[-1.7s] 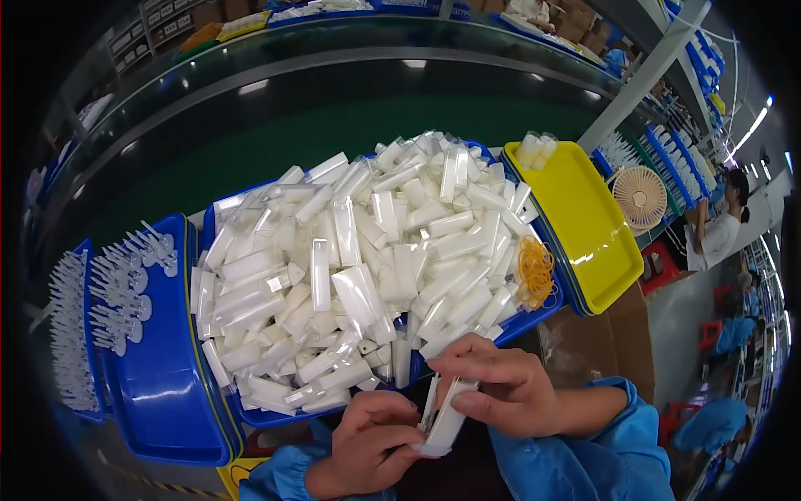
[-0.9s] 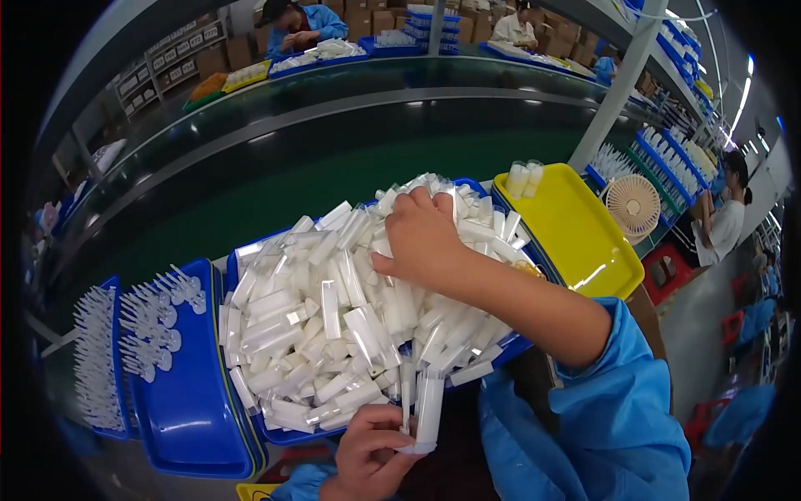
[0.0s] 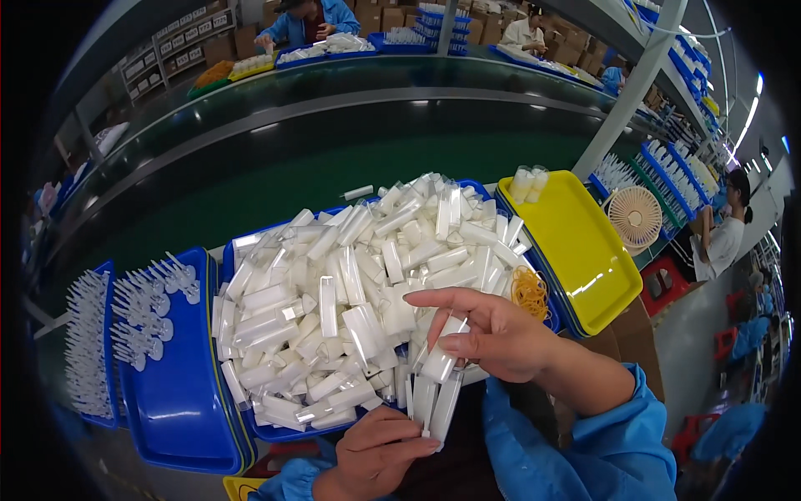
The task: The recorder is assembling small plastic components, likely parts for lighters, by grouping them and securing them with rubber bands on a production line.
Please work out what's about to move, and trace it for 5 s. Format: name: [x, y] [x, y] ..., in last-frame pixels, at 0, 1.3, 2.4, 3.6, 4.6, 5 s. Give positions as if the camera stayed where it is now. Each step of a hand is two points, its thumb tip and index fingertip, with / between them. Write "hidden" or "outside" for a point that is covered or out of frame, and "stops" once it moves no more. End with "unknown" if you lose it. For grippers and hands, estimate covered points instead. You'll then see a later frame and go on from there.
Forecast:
pronged holder with white wedge pieces: [433, 411] [428, 432] [414, 428] [446, 420] [419, 452] [422, 447]
white wedge piece in clear sleeve: hidden hidden [419, 182] [459, 368] hidden hidden
left hand: [425, 448]/[429, 448] [407, 474]/[401, 469] [412, 468]/[409, 470] [442, 463]/[438, 452] [453, 494]/[450, 443] [450, 490]/[442, 466]
right hand: [446, 349]/[412, 302] [414, 207]/[399, 184] [417, 205]/[403, 145] [456, 366]/[427, 308] [432, 467]/[399, 449] [506, 169]/[498, 162]

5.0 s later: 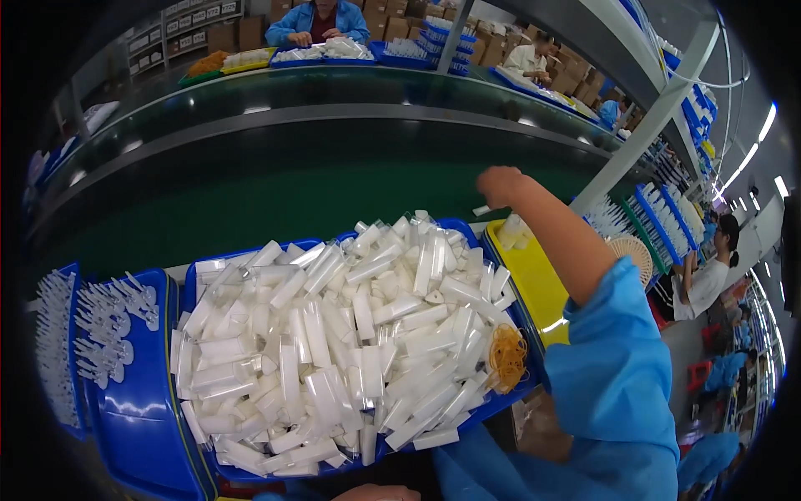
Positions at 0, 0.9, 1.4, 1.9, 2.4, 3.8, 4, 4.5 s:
pronged holder with white wedge pieces: outside [391, 494] [386, 499] outside [384, 491] outside outside [567, 231]
white wedge piece in clear sleeve: [482, 209] [401, 313] hidden hidden hidden hidden hidden hidden
yellow rubber band: hidden hidden hidden [506, 336] [485, 338] [421, 483] hidden hidden
left hand: outside outside outside/[408, 500] outside outside/[412, 494] [414, 494]/[373, 482] outside/[411, 474] outside
right hand: [491, 207]/[484, 198] [419, 325]/[414, 296] [500, 337]/[499, 325] [501, 337]/[503, 329] [504, 334]/[507, 329] outside/[429, 457] outside/[417, 497] [564, 229]/[573, 212]

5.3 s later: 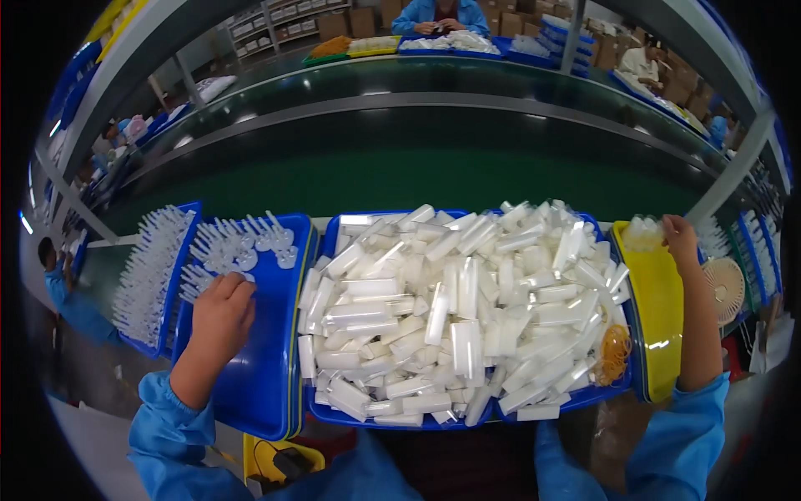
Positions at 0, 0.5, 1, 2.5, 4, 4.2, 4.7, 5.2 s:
pronged holder with white wedge pieces: [245, 281] [233, 266] [351, 429] [496, 465] [504, 446] [505, 445] [505, 474] [492, 458]
white wedge piece in clear sleeve: hidden hidden [517, 218] [550, 451] [520, 448] [518, 448] hidden hidden
white wedge piece in clear sleeve: hidden hidden hidden hidden [540, 401] [548, 408] [518, 483] hidden
left hand: [249, 302]/[252, 288] [232, 284]/[231, 275] [345, 457]/[330, 432] [483, 491]/[490, 490] [480, 471]/[484, 471] [480, 470]/[481, 469] [468, 494]/[473, 494] [466, 483]/[461, 469]
right hand: [667, 219]/[667, 216] [542, 261]/[529, 241] [535, 253]/[528, 241] [554, 450]/[550, 404] [545, 404]/[539, 393] [552, 413]/[539, 401] [541, 493]/[517, 470] [522, 343]/[506, 316]

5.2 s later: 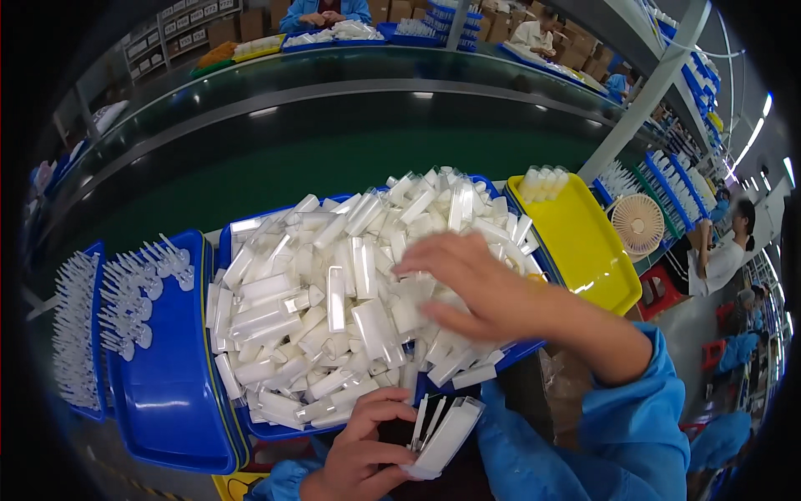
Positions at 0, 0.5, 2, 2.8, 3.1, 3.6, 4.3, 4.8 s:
pronged holder with white wedge pieces: [441, 438] [442, 438] [451, 444] [477, 458] [480, 464] [458, 473] [415, 472] [490, 445]
white wedge piece in clear sleeve: hidden hidden [504, 395] [511, 421] [508, 453] [468, 472] hidden hidden
left hand: [425, 470]/[414, 458] [425, 478]/[411, 461] [430, 487]/[435, 487] [457, 486]/[473, 486] [462, 497]/[470, 496] [444, 500]/[431, 494] outside/[404, 498] [480, 484]/[485, 479]
right hand: [430, 314]/[405, 290] [414, 251]/[399, 247] [492, 380]/[478, 364] [507, 408]/[512, 401] [504, 441]/[509, 433] [480, 468]/[472, 449] [400, 400]/[395, 387] [537, 395]/[536, 369]

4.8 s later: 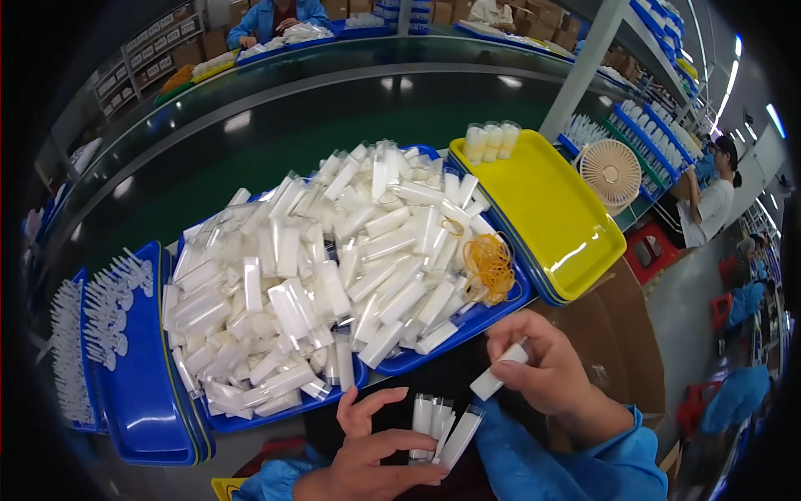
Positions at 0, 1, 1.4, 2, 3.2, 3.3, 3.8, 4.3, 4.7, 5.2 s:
pronged holder with white wedge pieces: [442, 433] [462, 432] [449, 435] [426, 448] [428, 449] [428, 451] [427, 448] [422, 439] [437, 464] [413, 444]
white wedge piece in clear sleeve: [501, 369] [480, 420] [461, 433] hidden hidden hidden hidden hidden hidden hidden
left hand: [434, 479]/[437, 473] [448, 469]/[452, 449] [446, 468]/[387, 421] [448, 476]/[449, 431] [441, 470]/[451, 431] [440, 474]/[451, 433] [439, 473]/[448, 436] [438, 466]/[442, 424] [440, 472]/[458, 431] [452, 465]/[461, 419]
right hand: [493, 372]/[488, 341] [478, 415]/[460, 367] [455, 438]/[434, 396] [438, 482]/[415, 426] [456, 446]/[417, 426] [458, 448]/[419, 427] [455, 443]/[404, 426] [452, 448]/[417, 405] [415, 477]/[396, 457] [434, 496]/[406, 449]

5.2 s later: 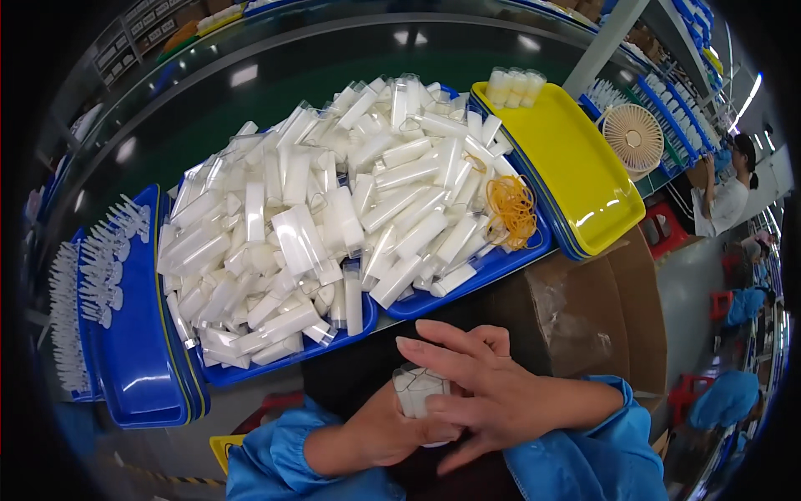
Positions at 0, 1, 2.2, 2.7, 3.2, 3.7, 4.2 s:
pronged holder with white wedge pieces: [423, 398] [443, 416] [428, 401] [407, 390] [360, 393] [413, 414] [433, 402]
yellow rubber band: hidden hidden [515, 186] [497, 163] [446, 315] [423, 394] [433, 374]
left hand: [465, 423]/[475, 372] [466, 422]/[465, 404] [455, 411]/[443, 395] [445, 403]/[434, 399] [427, 382]/[405, 375] [432, 413]/[370, 318] [435, 391]/[382, 329]
right hand: [442, 458]/[417, 403] [469, 438]/[432, 371] [528, 213]/[529, 191] [513, 159]/[517, 159] [470, 306]/[470, 298] [470, 461]/[411, 445] [473, 418]/[423, 343]

